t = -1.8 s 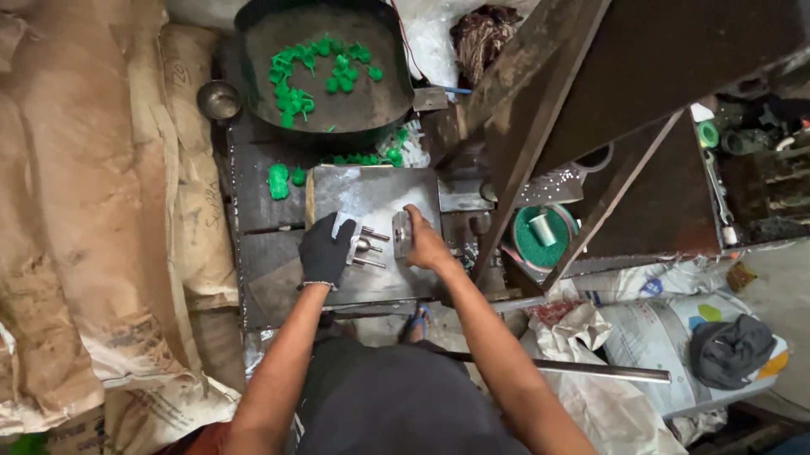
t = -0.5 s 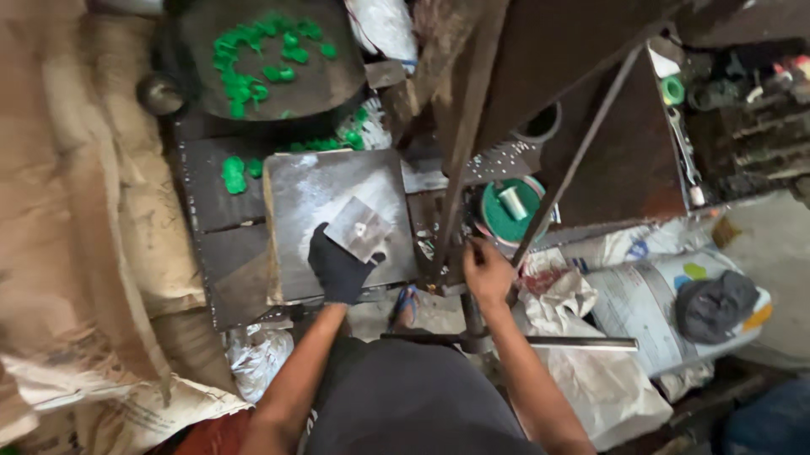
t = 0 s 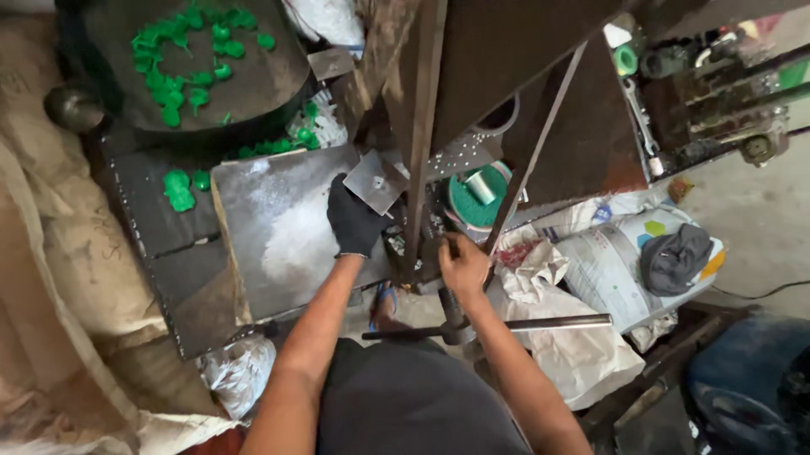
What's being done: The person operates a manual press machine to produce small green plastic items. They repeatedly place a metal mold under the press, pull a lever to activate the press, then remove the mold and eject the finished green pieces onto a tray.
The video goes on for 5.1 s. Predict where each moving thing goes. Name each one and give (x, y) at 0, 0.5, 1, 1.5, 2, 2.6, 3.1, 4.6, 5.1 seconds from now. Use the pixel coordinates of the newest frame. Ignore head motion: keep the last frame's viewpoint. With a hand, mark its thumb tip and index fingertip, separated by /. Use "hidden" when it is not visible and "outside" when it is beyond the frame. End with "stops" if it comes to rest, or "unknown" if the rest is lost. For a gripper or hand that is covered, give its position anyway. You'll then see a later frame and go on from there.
metal mold half with guide pins: (373, 192) (384, 180) hidden hidden hidden hidden hidden hidden hidden
square metal mold cavity plate: (377, 182) (387, 169) hidden hidden hidden hidden hidden hidden hidden
steel vise screw with crossbar handle: (458, 331) (458, 331) (458, 331) (483, 346) (463, 333) (465, 328) (475, 327) stops
control lever with black grip: (795, 131) (795, 131) (795, 131) (795, 131) (795, 131) (795, 131) (795, 131) outside outside
left hand: (393, 211)/(342, 175) (383, 200)/(361, 165) (400, 190)/(387, 173) (327, 270)/(332, 264) (381, 335)/(387, 320) (387, 367)/(367, 367) (401, 302)/(396, 272) (424, 231)/(431, 233) (426, 229)/(433, 235)
right hand: (443, 241)/(447, 234) (442, 243)/(446, 236) (440, 242)/(444, 234) (507, 331)/(513, 317) (421, 330)/(427, 320) (563, 256)/(571, 273) (560, 247)/(565, 252) outside outside

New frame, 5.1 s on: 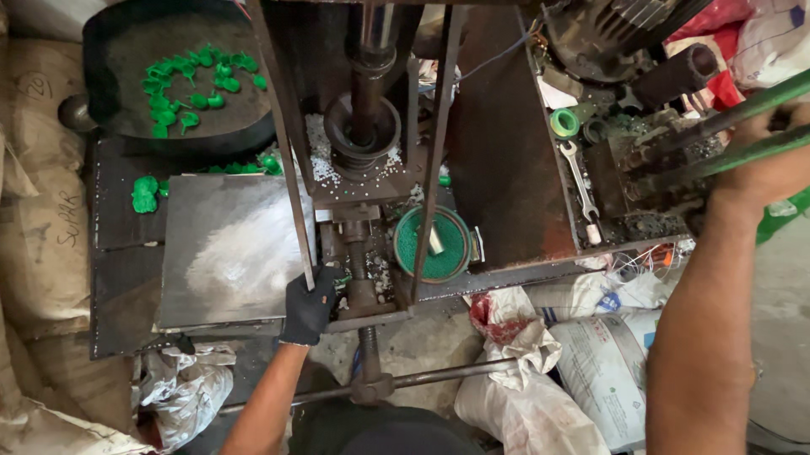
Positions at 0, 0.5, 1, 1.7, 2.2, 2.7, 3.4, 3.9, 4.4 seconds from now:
steel vise screw with crossbar handle: (372, 387) (372, 387) (372, 387) (372, 387) (371, 377) (379, 379) (387, 384) (394, 391) (383, 385)
control lever with black grip: (772, 129) (773, 129) (773, 133) (760, 227) (767, 213) (762, 190) hidden hidden hidden
left hand: (330, 268)/(341, 276) (330, 272)/(341, 277) (330, 275)/(340, 278) (328, 266)/(332, 269) (284, 400)/(273, 394) (284, 406)/(275, 403) (295, 389)/(289, 385) (297, 351)/(307, 348) (245, 287)/(253, 288)
right hand: (759, 112)/(765, 118) (770, 111)/(768, 113) (765, 114)/(772, 111) (764, 221)/(773, 229) (776, 198)/(772, 210) (568, 319)/(562, 319) (547, 359)/(527, 376) (225, 417)/(232, 407) (295, 329)/(296, 332)

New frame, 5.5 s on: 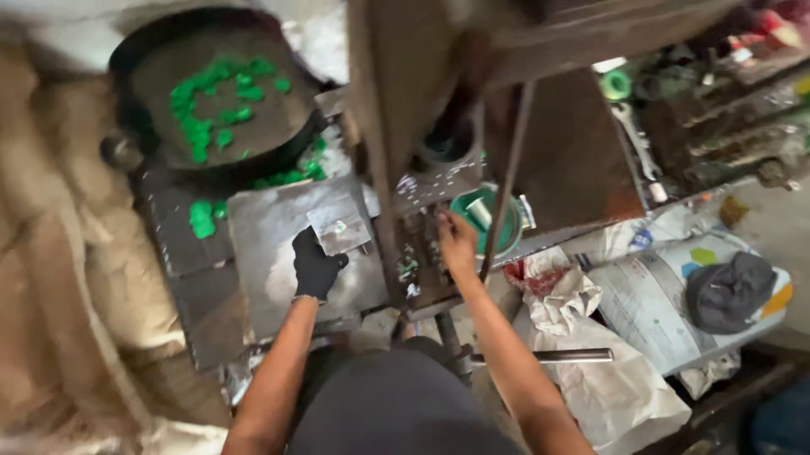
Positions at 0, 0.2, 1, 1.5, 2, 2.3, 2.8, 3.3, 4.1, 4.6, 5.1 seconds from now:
metal mold half with guide pins: (337, 231) (309, 273) (293, 284) (277, 263) (286, 274) (298, 285) (283, 274) (277, 274) (277, 278) stops
square metal mold cavity plate: (339, 224) (313, 263) (305, 268) (296, 270) (302, 280) (314, 291) (307, 289) (297, 288) (326, 251) stops
small green plastic cap: hidden hidden hidden hidden hidden hidden hidden (283, 277) (294, 291) (296, 292) (312, 298)
left hand: (346, 257)/(322, 226) (327, 293)/(293, 269) (290, 274)/(294, 274) (293, 292)/(256, 260) (301, 291)/(268, 268) (302, 300)/(265, 267) (285, 286)/(266, 250) (274, 239)/(263, 258) (268, 244)/(258, 261) stops
right hand: (439, 220)/(439, 213) (405, 283)/(402, 274) (301, 304)/(305, 241) (290, 305)/(308, 246) (289, 308)/(315, 260) (294, 311)/(322, 257) (298, 316)/(314, 253) (293, 319)/(307, 259) (327, 287)/(335, 270) (293, 301)/(299, 285) (309, 301)/(315, 285)

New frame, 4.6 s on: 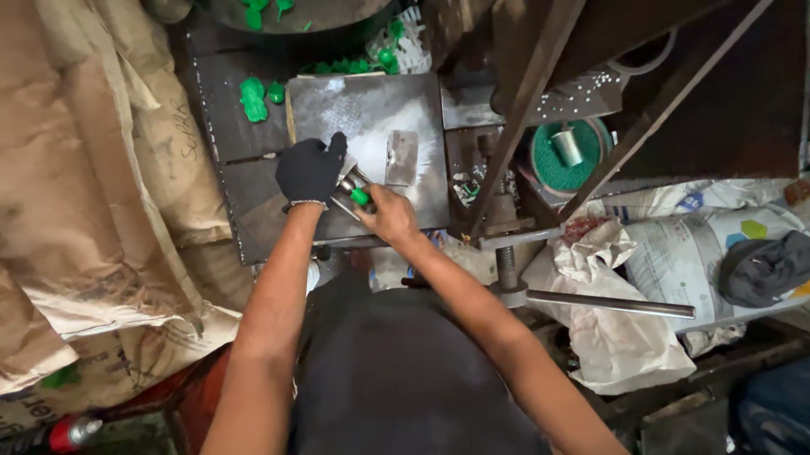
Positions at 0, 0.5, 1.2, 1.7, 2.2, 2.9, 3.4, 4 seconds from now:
metal mold half with guide pins: (342, 181) (343, 180) (339, 177) (355, 180) (382, 196) (444, 128) (462, 116) hidden
square metal mold cavity plate: (401, 158) (401, 158) (392, 160) (382, 194) (386, 187) (452, 116) (468, 105) hidden
small green plastic cap: (359, 197) (380, 206) hidden hidden hidden hidden hidden hidden
left hand: (341, 135)/(324, 153) (339, 134)/(322, 152) (319, 151)/(311, 153) (340, 145)/(343, 136) (393, 225)/(338, 166) (461, 152)/(414, 106) (457, 139)/(441, 93) (479, 126)/(471, 103)
right hand: (355, 206)/(365, 190) (376, 209)/(384, 193) (391, 194)/(397, 127) (365, 225)/(400, 162) (459, 232)/(461, 219) (517, 194)/(523, 185) stops

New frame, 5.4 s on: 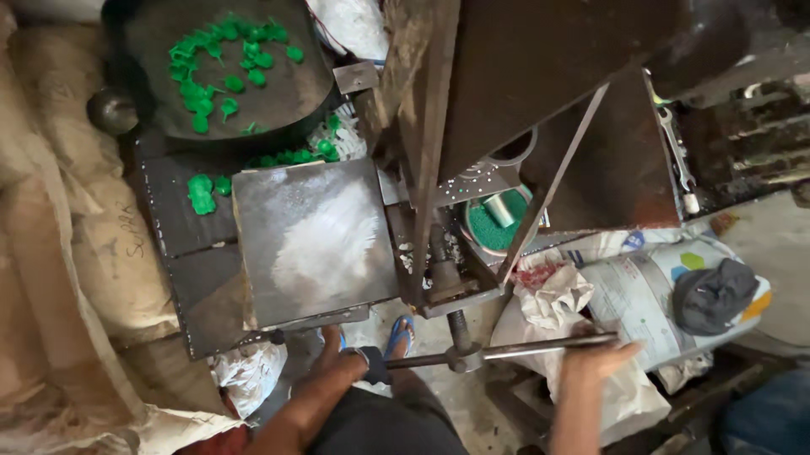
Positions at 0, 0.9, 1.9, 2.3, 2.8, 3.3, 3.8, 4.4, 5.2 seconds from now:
left hand: (390, 383)/(373, 376) (431, 293)/(420, 279) (427, 266)/(434, 270) (426, 266)/(433, 266) (429, 269)/(434, 269) (429, 270)/(434, 269) (426, 269)/(433, 268) (423, 260)/(424, 257) (387, 393)/(369, 390)
right hand: (633, 331)/(603, 315) (636, 267)/(641, 268) outside outside outside outside outside outside outside

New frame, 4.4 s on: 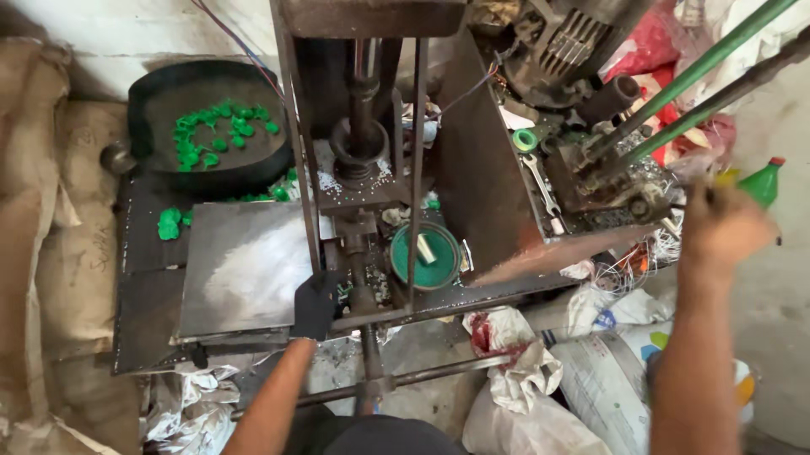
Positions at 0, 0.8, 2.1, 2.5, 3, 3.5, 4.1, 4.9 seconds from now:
metal mold half with guide pins: hidden hidden hidden hidden hidden hidden (287, 255) (238, 282)
square metal mold cavity plate: hidden hidden hidden hidden hidden hidden (291, 247) (249, 270)
steel vise screw with crossbar handle: (375, 385) (382, 392) (379, 389) (406, 407) (394, 391) stops
control lever with black grip: (709, 200) (705, 201) hidden hidden hidden (729, 196) hidden hidden
left hand: (333, 274)/(338, 275) (298, 427)/(283, 424) (321, 382)/(321, 386) (225, 311)/(192, 293) (251, 304)/(209, 280) (355, 252)/(339, 236) (293, 276)/(273, 246) (219, 270)/(216, 266)
right hand: (695, 186)/(706, 189) (719, 189)/(726, 197) (277, 442)/(276, 445) (266, 399)/(277, 400) (361, 282)/(354, 297) (396, 236)/(391, 239) (391, 240)/(394, 240) (242, 298)/(261, 241)

